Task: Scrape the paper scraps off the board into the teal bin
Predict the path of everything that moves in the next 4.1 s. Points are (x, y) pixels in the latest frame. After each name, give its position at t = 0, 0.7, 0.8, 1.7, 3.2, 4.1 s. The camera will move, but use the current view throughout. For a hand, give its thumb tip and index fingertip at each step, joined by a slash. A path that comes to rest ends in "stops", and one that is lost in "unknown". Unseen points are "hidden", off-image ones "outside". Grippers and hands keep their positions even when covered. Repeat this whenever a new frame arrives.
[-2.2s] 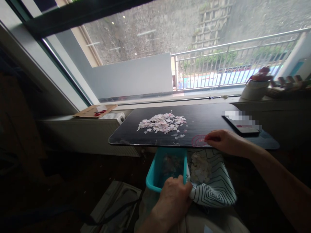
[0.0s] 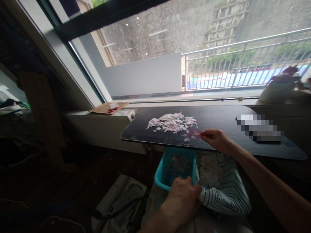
red transparent protractor: (195, 135) (187, 138) (190, 138) (201, 135) (192, 141) (189, 142)
right hand: (200, 136)/(199, 138) (194, 141)/(192, 141) (196, 140)/(195, 141) (208, 138)/(205, 138) (200, 143)/(198, 146) (196, 144)/(194, 146)

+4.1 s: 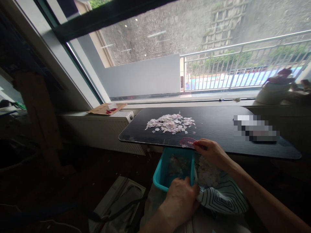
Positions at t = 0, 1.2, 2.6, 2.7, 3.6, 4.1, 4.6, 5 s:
red transparent protractor: (188, 142) (195, 136) (213, 145) (210, 142) (192, 127) (199, 127) (202, 129) (189, 126)
right hand: (194, 145)/(193, 147) (202, 139)/(200, 140) (221, 147)/(221, 150) (219, 145)/(219, 148) (199, 129)/(198, 132) (205, 129)/(203, 130) (209, 131)/(206, 132) (194, 128)/(193, 131)

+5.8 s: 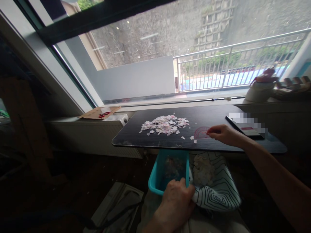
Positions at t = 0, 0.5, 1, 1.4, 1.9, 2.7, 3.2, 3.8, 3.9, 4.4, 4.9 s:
red transparent protractor: (202, 133) (198, 133) (204, 137) (188, 132) (208, 139) (205, 138) (205, 140) (210, 141) (210, 139) (210, 139) (190, 130)
bin lined with striped cloth: (213, 181) (212, 181) (212, 181) (208, 178) (206, 177) (205, 178) (205, 178) (205, 178) (205, 178) (208, 178) (207, 177)
left hand: (191, 200)/(190, 198) (191, 200)/(190, 197) (191, 200)/(190, 197) (188, 196)/(188, 191) (185, 195)/(186, 192) (183, 195)/(187, 192) (184, 196)/(186, 192) (184, 195)/(186, 192) (183, 195)/(187, 192) (187, 194)/(185, 189) (188, 191)/(185, 186)
right hand: (208, 134)/(206, 136) (205, 135)/(203, 137) (209, 137)/(208, 140) (194, 135)/(193, 136) (215, 141)/(213, 142) (213, 140)/(210, 139) (214, 141)/(211, 140) (219, 140)/(216, 140) (220, 140)/(216, 140) (219, 140)/(216, 139) (197, 131)/(195, 129)

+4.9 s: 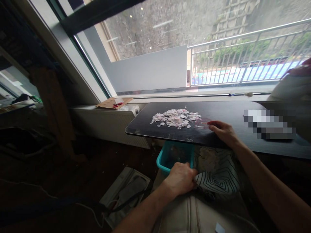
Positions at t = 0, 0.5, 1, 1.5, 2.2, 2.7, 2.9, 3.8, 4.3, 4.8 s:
teal plastic bin: (176, 159) (176, 158) (177, 157) (179, 161) (179, 161) (176, 157) (175, 156) (170, 158) stops
bin lined with striped cloth: (217, 172) (218, 170) (218, 170) (217, 172) (217, 172) (216, 171) (215, 169) (209, 170) stops
left hand: (196, 182)/(193, 178) (197, 184)/(193, 179) (198, 183)/(198, 161) (184, 111)/(182, 112) (193, 162)/(192, 153) (196, 187)/(193, 178) (196, 183)/(190, 179) (190, 181)/(186, 179) stops
right hand: (210, 125)/(208, 124) (209, 126)/(207, 125) (210, 126)/(207, 125) (209, 126)/(206, 125) (209, 126)/(206, 125) (209, 126)/(206, 125) (209, 125)/(206, 124) (203, 124)/(200, 123) (212, 124)/(209, 124) (209, 125)/(206, 124)

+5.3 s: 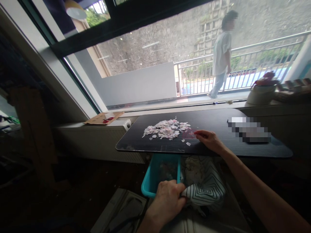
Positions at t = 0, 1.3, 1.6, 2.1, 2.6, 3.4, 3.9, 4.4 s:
red transparent protractor: (190, 135) (199, 142) (199, 143) (199, 144) (200, 145) (199, 140) (191, 123) (186, 128)
teal plastic bin: (162, 175) (162, 179) (163, 179) (161, 181) (160, 179) (164, 182) hidden hidden
bin lined with striped cloth: (202, 182) (205, 185) (205, 186) (204, 182) (203, 184) (209, 190) hidden hidden
left hand: (183, 197)/(181, 198) (183, 205)/(183, 205) (183, 205)/(183, 206) (186, 208)/(188, 204) (183, 213)/(178, 209) (187, 219)/(185, 211) unknown
right hand: (197, 136)/(194, 134) (205, 139)/(203, 141) (206, 140)/(203, 142) (206, 141)/(203, 142) (209, 141)/(207, 143) (208, 138)/(205, 139) (196, 124)/(195, 124) (192, 128)/(190, 129)

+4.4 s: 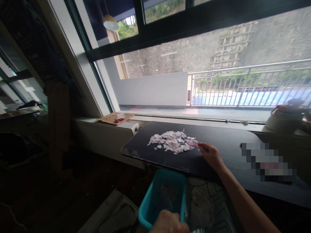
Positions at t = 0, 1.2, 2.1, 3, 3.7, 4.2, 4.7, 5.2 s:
red transparent protractor: (194, 144) (195, 148) (195, 153) (192, 154) (193, 157) (189, 163) (196, 155) (196, 152)
bin lined with striped cloth: hidden (210, 217) (218, 222) (218, 221) (217, 222) (215, 221) (214, 220) (214, 223)
right hand: (200, 146)/(198, 145) (202, 151)/(199, 150) (202, 153)/(199, 152) (200, 155)/(196, 155) (198, 160)/(196, 160) (196, 164)/(194, 164) (201, 159)/(199, 159) (204, 155)/(202, 155)

